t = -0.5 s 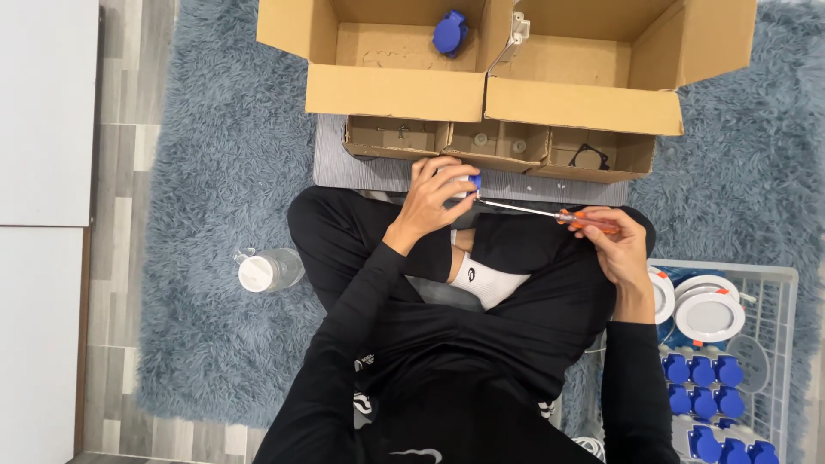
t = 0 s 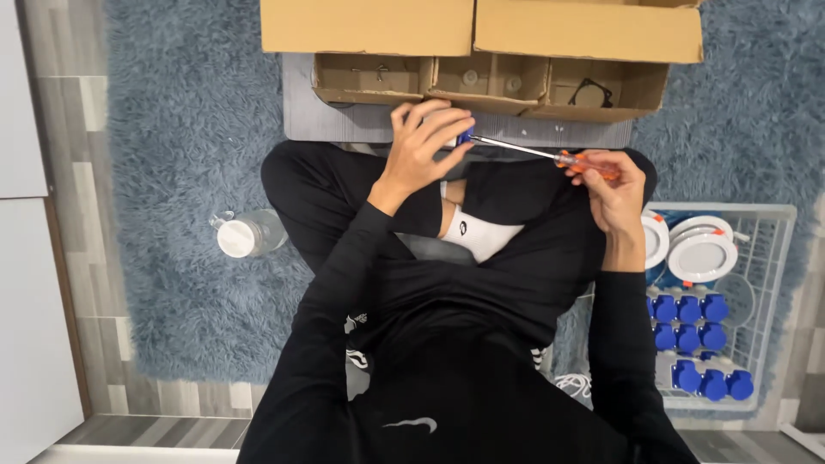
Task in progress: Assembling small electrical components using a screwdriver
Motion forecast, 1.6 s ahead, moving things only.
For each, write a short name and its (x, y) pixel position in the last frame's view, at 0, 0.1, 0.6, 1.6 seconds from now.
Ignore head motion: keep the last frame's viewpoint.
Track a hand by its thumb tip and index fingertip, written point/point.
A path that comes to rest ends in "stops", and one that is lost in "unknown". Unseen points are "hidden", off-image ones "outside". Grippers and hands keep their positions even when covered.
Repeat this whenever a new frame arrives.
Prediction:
orange-handled screwdriver: (552, 156) (551, 155) (546, 153) (631, 182)
white socket with blue cap: (452, 134) (453, 134) (441, 114) (441, 114)
left hand: (474, 140)/(478, 120) (477, 141)/(479, 120) (480, 153)/(487, 135) (479, 153)/(464, 162)
right hand: (586, 168)/(591, 154) (586, 167)/(590, 153) (582, 164)/(585, 149) (642, 193)/(640, 183)

